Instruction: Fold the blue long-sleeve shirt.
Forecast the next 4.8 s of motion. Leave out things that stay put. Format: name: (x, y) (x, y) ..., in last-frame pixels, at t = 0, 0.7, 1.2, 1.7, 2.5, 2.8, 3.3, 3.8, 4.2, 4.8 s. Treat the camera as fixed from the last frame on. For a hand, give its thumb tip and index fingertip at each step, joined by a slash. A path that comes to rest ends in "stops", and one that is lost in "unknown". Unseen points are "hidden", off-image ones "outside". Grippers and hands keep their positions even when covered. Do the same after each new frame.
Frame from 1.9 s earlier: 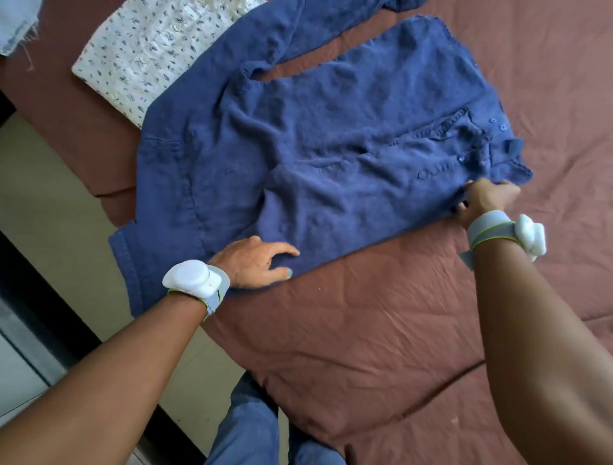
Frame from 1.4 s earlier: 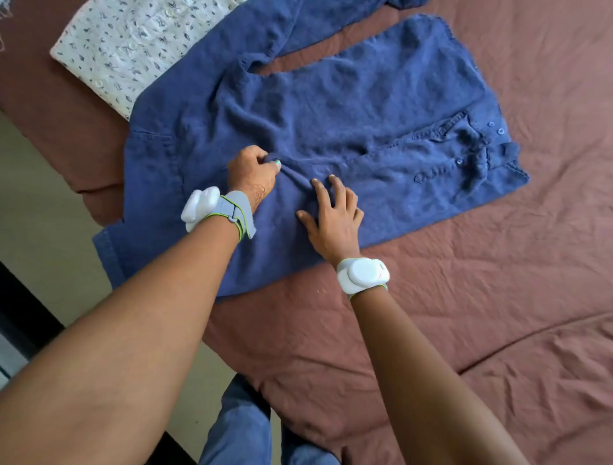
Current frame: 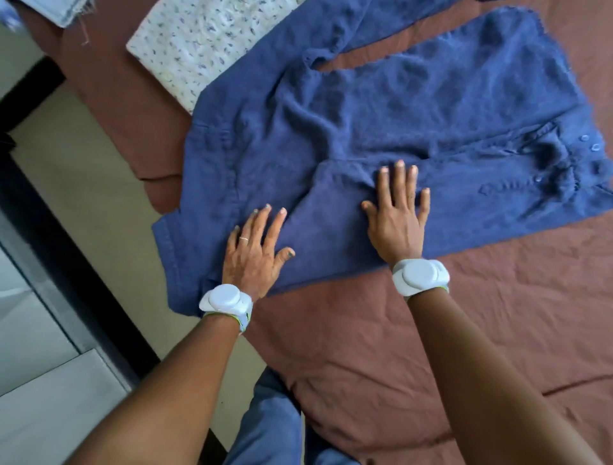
blue long-sleeve shirt: (359, 158) (358, 150) (358, 162) (365, 202) (372, 204) (366, 205) (364, 203) (361, 224) (366, 219) (371, 205)
left hand: (290, 248)/(276, 211) (281, 142)/(284, 116) (292, 82)/(293, 76) (343, 158)/(353, 125) (337, 172)/(309, 159) (341, 184)/(328, 166) (280, 202)/(266, 185) (295, 227)/(273, 233) (345, 248)/(335, 235) (340, 188)/(332, 183)
right hand: (367, 204)/(385, 175) (371, 135)/(380, 102) (397, 106)/(396, 59) (598, 99)/(596, 91) (436, 129)/(444, 126) (353, 110)/(377, 102) (470, 129)/(434, 117) (423, 253)/(450, 240) (417, 176)/(413, 158) (521, 167)/(523, 176)

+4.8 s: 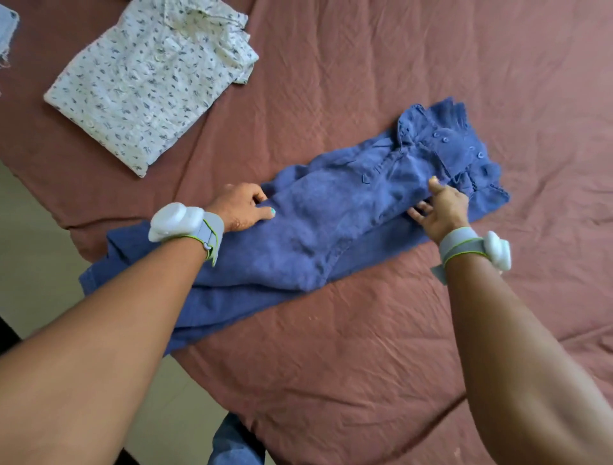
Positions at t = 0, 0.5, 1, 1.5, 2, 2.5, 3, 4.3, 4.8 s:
blue long-sleeve shirt: (306, 225) (310, 226) (306, 222) (305, 224) (304, 231) (307, 223) (301, 225) (291, 234) (297, 229)
left hand: (272, 213)/(265, 209) (312, 186)/(309, 166) (279, 196)/(267, 172) (195, 215)/(174, 224) (308, 261)/(311, 221) (296, 265)/(300, 221) (128, 280)/(81, 283) (140, 290)/(153, 296) (147, 263)/(154, 254)
right hand: (426, 176)/(428, 183) (457, 150)/(464, 149) (464, 185)/(494, 177) (358, 167)/(355, 145) (365, 175)/(363, 149) (335, 208)/(343, 179) (248, 247)/(270, 215) (235, 249)/(250, 222) (262, 236)/(261, 217)

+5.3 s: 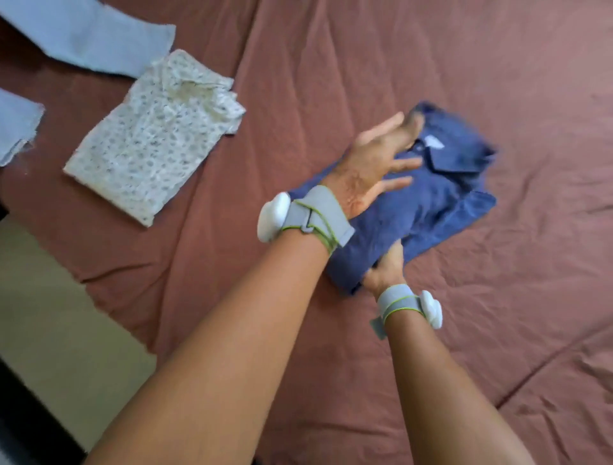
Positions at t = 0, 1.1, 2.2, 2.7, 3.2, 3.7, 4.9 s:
blue long-sleeve shirt: (407, 201) (372, 213) (386, 212) (390, 214) (356, 272) (359, 262) (192, 145)
left hand: (411, 144)/(412, 146) (404, 131)/(397, 132) (329, 176)/(315, 180) (362, 185)/(350, 172) (317, 258)/(293, 273) (341, 234)/(344, 228) (118, 125)/(121, 110)
right hand: (404, 225)/(366, 216) (452, 190)/(454, 194) (413, 236)/(420, 248) (410, 232)/(419, 251) (387, 277)/(395, 304) (400, 267)/(401, 255) (162, 139)/(193, 140)

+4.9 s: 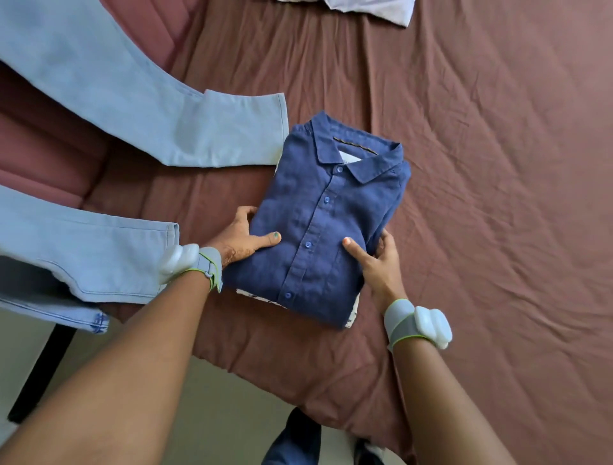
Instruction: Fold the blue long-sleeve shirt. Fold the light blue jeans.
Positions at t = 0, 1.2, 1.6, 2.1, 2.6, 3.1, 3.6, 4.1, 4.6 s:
blue long-sleeve shirt: (321, 219) (320, 215) (327, 230) (421, 265) stops
light blue jeans: (67, 240) (67, 240) (67, 240) (67, 240) (67, 240) (67, 240) (67, 240) outside hidden
left hand: (282, 234)/(259, 209) (272, 221)/(261, 222) (278, 228)/(256, 210) (314, 295)/(302, 251) (200, 381)/(210, 364) unknown
right hand: (347, 239)/(364, 226) (355, 232)/(369, 233) (365, 264)/(388, 246) (327, 289)/(331, 252) (325, 325)/(317, 285) unknown

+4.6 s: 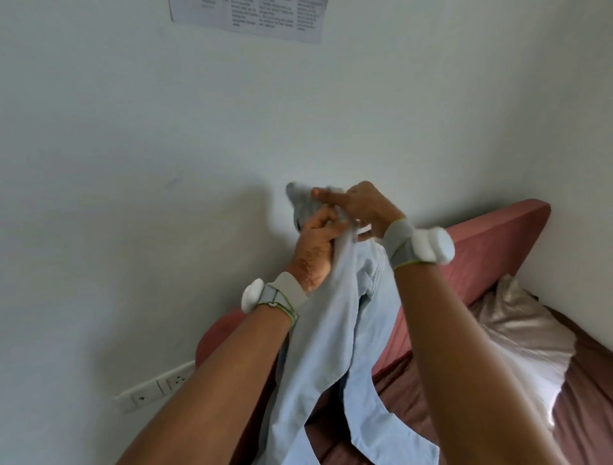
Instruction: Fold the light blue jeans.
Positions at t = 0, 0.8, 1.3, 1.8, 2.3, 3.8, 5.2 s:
light blue jeans: (330, 316) outside outside hidden hidden hidden hidden
left hand: (354, 225)/(348, 227) (548, 155)/(477, 155) unknown

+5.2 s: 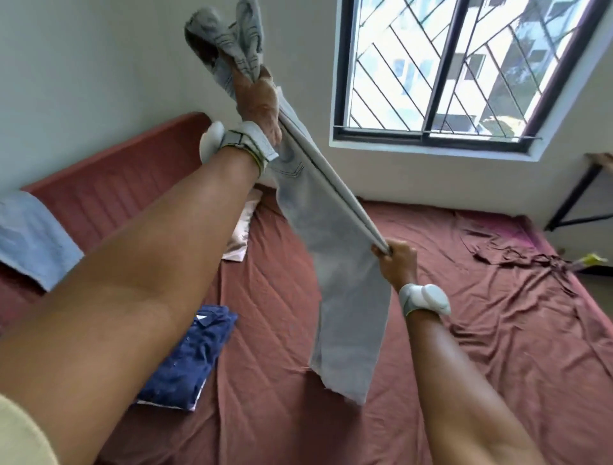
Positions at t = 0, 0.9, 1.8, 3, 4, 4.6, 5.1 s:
light blue jeans: (330, 221) (283, 387) (290, 386) (337, 376) (343, 384) (346, 384) (337, 387)
left hand: (265, 76)/(239, 59) (175, 373)/(175, 371) (186, 415)/(164, 421) (415, 362)/(411, 363) (468, 423)/(476, 409) (423, 419)/(433, 416) (407, 435)/(402, 412)
right hand: (374, 246)/(378, 260) (286, 432)/(286, 408) (277, 425)/(277, 406) (425, 359)/(425, 351) (489, 416)/(476, 412) (486, 402)/(487, 404) (451, 403)/(454, 416)

